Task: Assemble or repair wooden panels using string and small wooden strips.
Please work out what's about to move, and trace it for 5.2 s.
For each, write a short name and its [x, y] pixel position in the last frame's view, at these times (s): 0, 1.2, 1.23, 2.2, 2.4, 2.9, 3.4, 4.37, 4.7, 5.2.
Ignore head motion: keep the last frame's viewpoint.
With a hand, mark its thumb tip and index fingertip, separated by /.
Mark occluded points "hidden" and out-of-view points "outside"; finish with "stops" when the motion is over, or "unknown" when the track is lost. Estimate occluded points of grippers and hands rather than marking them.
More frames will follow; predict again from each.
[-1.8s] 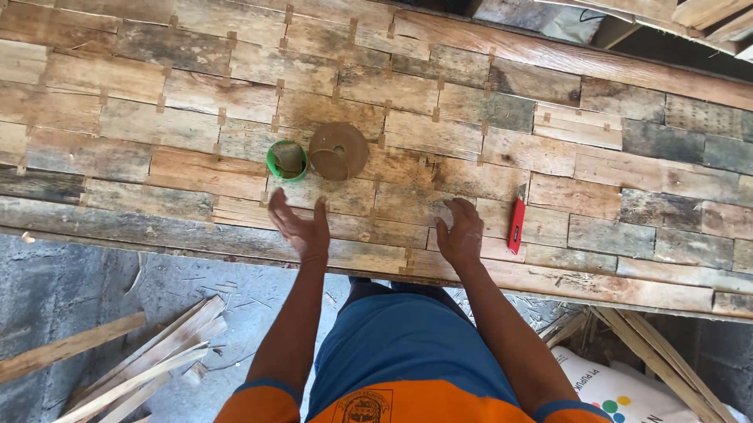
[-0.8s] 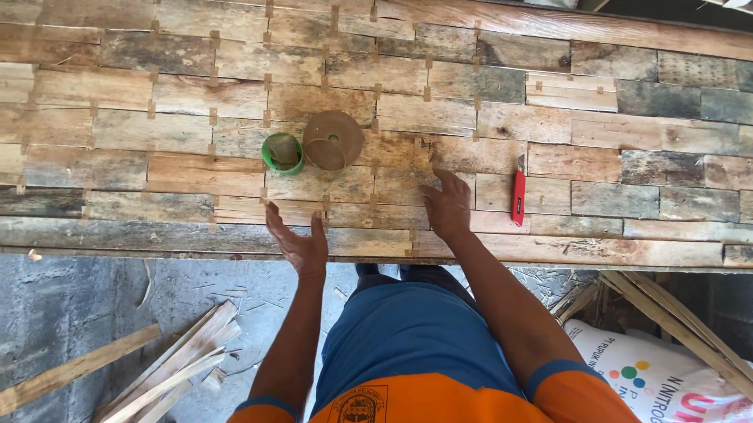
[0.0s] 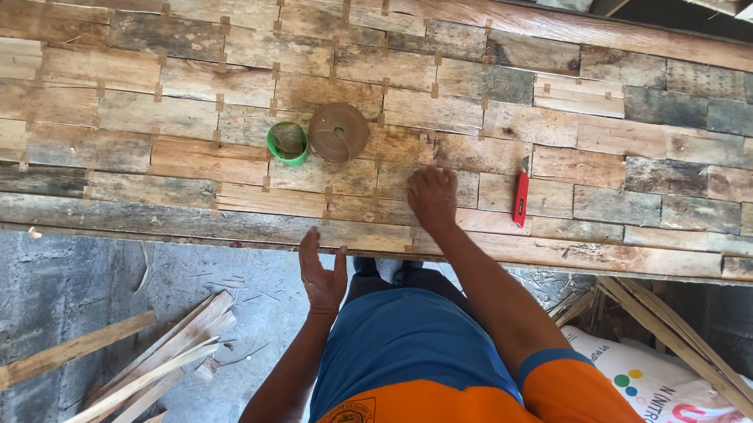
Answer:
small strip of brown paper tape: hidden [376, 231] [372, 229] [293, 149] [290, 147] [299, 145] [308, 143] [305, 143] [307, 146] [293, 146]
left hand: [342, 249]/[309, 230] [366, 232]/[365, 229] [362, 230]/[361, 227] [282, 165]/[268, 158] [299, 156]/[279, 152] [298, 143]/[287, 151] [298, 144]/[288, 152] [298, 143]/[283, 151] [299, 142]/[284, 154] [287, 148]/[270, 132]
right hand: [409, 190]/[411, 181] [385, 233]/[381, 229] [381, 230]/[377, 226] [300, 146]/[306, 133] [300, 146]/[307, 131] [299, 145]/[308, 132] [312, 141]/[321, 132] [303, 141]/[313, 130] [307, 143]/[311, 128] [302, 141]/[302, 123]

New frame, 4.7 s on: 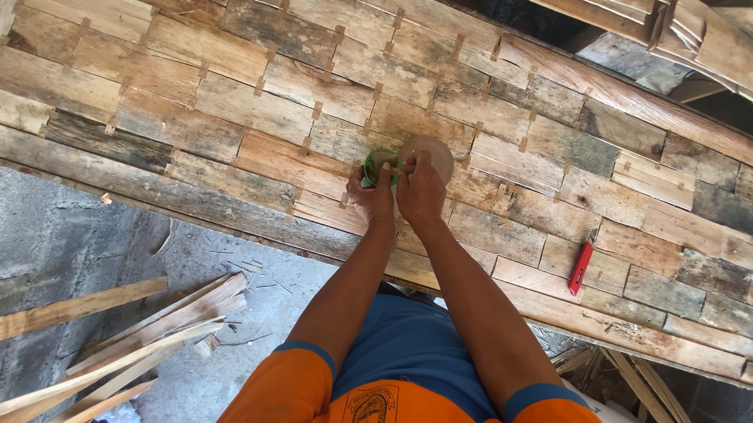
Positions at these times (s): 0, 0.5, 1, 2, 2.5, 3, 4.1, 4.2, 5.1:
small strip of brown paper tape: [397, 173] [390, 172] [389, 170] [386, 170] [415, 198] [518, 245] [494, 272] stops
left hand: [387, 165]/[364, 169] [382, 173]/[369, 152] [381, 170]/[372, 154] [379, 172]/[368, 151] [416, 204]/[398, 183] [465, 261]/[463, 247] [477, 320]/[492, 288] [478, 319]/[491, 286] [476, 327]/[490, 288]
right hand: [403, 173]/[413, 160] [401, 170]/[408, 155] [391, 169]/[406, 156] [399, 165]/[400, 163] [428, 201]/[428, 198] [516, 242]/[517, 241] [498, 267]/[499, 266] [498, 267]/[498, 266] [491, 264]/[504, 265]

